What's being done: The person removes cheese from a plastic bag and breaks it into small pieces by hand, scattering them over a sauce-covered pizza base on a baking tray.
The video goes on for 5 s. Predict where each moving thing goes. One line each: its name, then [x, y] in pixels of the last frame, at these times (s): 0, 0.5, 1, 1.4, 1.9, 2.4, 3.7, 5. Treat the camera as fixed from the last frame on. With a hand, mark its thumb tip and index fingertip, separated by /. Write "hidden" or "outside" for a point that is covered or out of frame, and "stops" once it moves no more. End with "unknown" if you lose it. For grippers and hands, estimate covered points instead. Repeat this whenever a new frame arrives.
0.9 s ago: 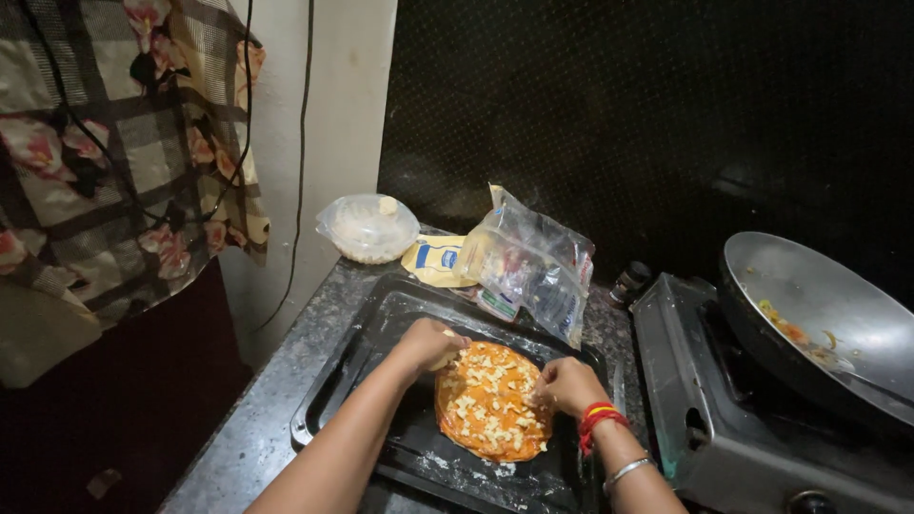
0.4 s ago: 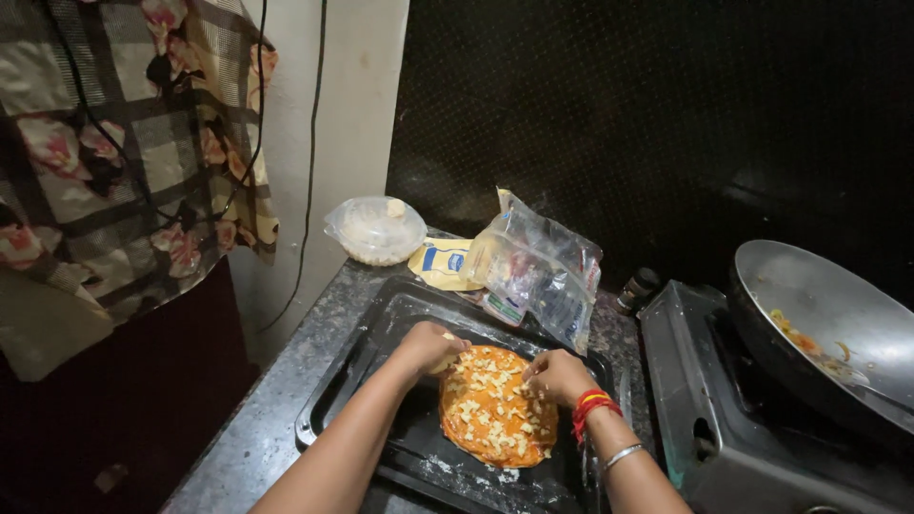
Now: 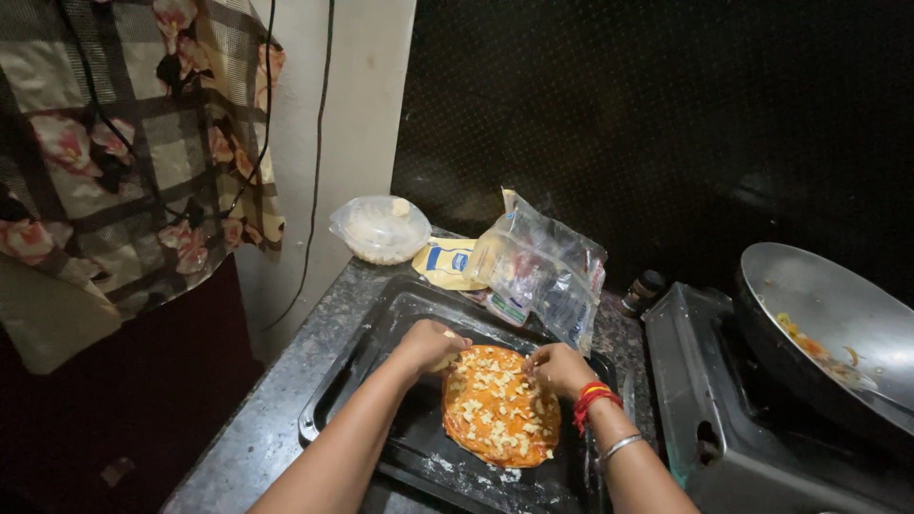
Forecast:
pale yellow cheese chunk: [444, 363] [445, 363] [450, 383] [461, 376] [476, 368] [491, 360] [480, 378] [456, 380]
left hand: [469, 343]/[461, 351] [471, 342]/[462, 352] [479, 374]/[458, 368] [479, 362]/[459, 364] [470, 359]/[452, 363] [500, 338]/[495, 329] [508, 358]/[506, 363] [496, 348]/[478, 375]
right hand: [535, 379]/[527, 372] [529, 375]/[530, 370] [527, 386]/[529, 382] [501, 394]/[503, 380] [491, 395]/[490, 384] [506, 371]/[499, 343] [562, 412]/[558, 408] [544, 418]/[537, 416]

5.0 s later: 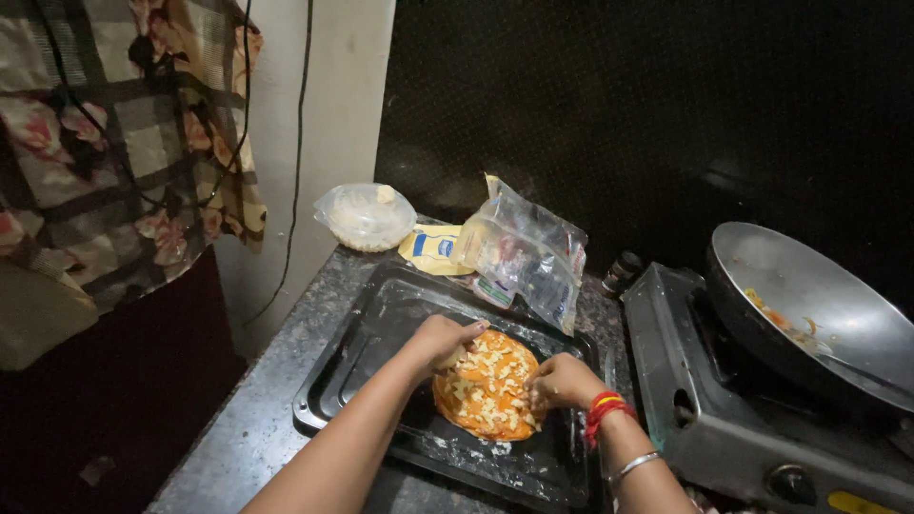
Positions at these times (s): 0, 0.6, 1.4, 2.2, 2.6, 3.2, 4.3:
pale yellow cheese chunk: [448, 358] [442, 343] hidden hidden [469, 343] [554, 298] [566, 354]
left hand: [486, 326]/[469, 353] [472, 305]/[462, 329] [474, 331]/[455, 338] [491, 350]/[475, 347] [487, 312]/[481, 326] [521, 292]/[513, 303] [516, 316]/[527, 305]
right hand: [532, 391]/[526, 390] [501, 368]/[499, 360] [517, 351]/[509, 341] [540, 390]/[542, 380] [525, 345]/[518, 341] [540, 291]/[538, 291] [557, 311]/[554, 309]

